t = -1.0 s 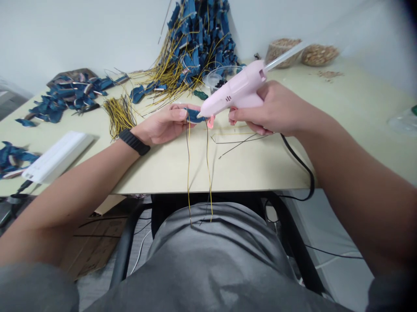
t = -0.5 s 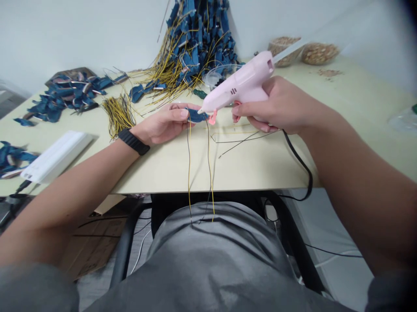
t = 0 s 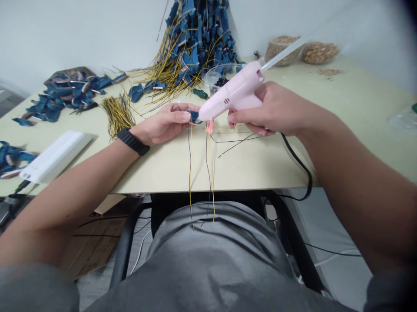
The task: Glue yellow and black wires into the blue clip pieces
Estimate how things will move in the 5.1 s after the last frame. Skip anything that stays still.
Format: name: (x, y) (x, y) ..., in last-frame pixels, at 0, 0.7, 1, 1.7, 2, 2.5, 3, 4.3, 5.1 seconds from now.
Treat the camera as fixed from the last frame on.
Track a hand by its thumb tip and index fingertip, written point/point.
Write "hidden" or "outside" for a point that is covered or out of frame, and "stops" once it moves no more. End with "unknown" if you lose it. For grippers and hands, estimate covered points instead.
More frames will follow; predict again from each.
pink hot glue gun: (237, 92) (358, 78) (354, 87) stops
blue clip piece with yellow and black wires: (195, 117) (195, 115) (195, 114) (194, 112) (194, 112) (188, 104) (180, 94) (168, 85) (175, 102)
blue clip piece with yellow and black wires: hidden (296, 120) (296, 120) (296, 120) (296, 120) (291, 118) (238, 102) hidden hidden
left hand: (198, 116)/(203, 113) (192, 112)/(200, 110) (190, 110)/(199, 110) (188, 110)/(197, 107) (187, 108)/(196, 107) (180, 97)/(194, 97) (157, 88)/(203, 83) (146, 70)/(181, 80) (156, 81)/(180, 94)
right hand: (226, 125)/(234, 124) (331, 100)/(335, 101) (332, 112)/(339, 116) (369, 111)/(373, 115) (360, 116)/(364, 125) (295, 118)/(298, 122) (240, 98)/(243, 105) (179, 38)/(183, 38) (176, 100)/(178, 104)

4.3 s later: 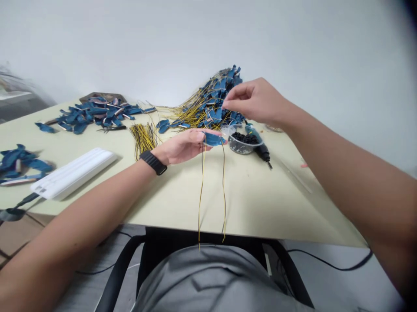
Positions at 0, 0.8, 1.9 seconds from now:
blue clip piece with yellow and black wires: (214, 139) (208, 148) (217, 141)
left hand: (208, 131)/(220, 135) (203, 133)/(211, 141) (205, 116)/(217, 136)
right hand: (221, 108)/(225, 110) (210, 147)/(210, 149) (216, 141)/(222, 145)

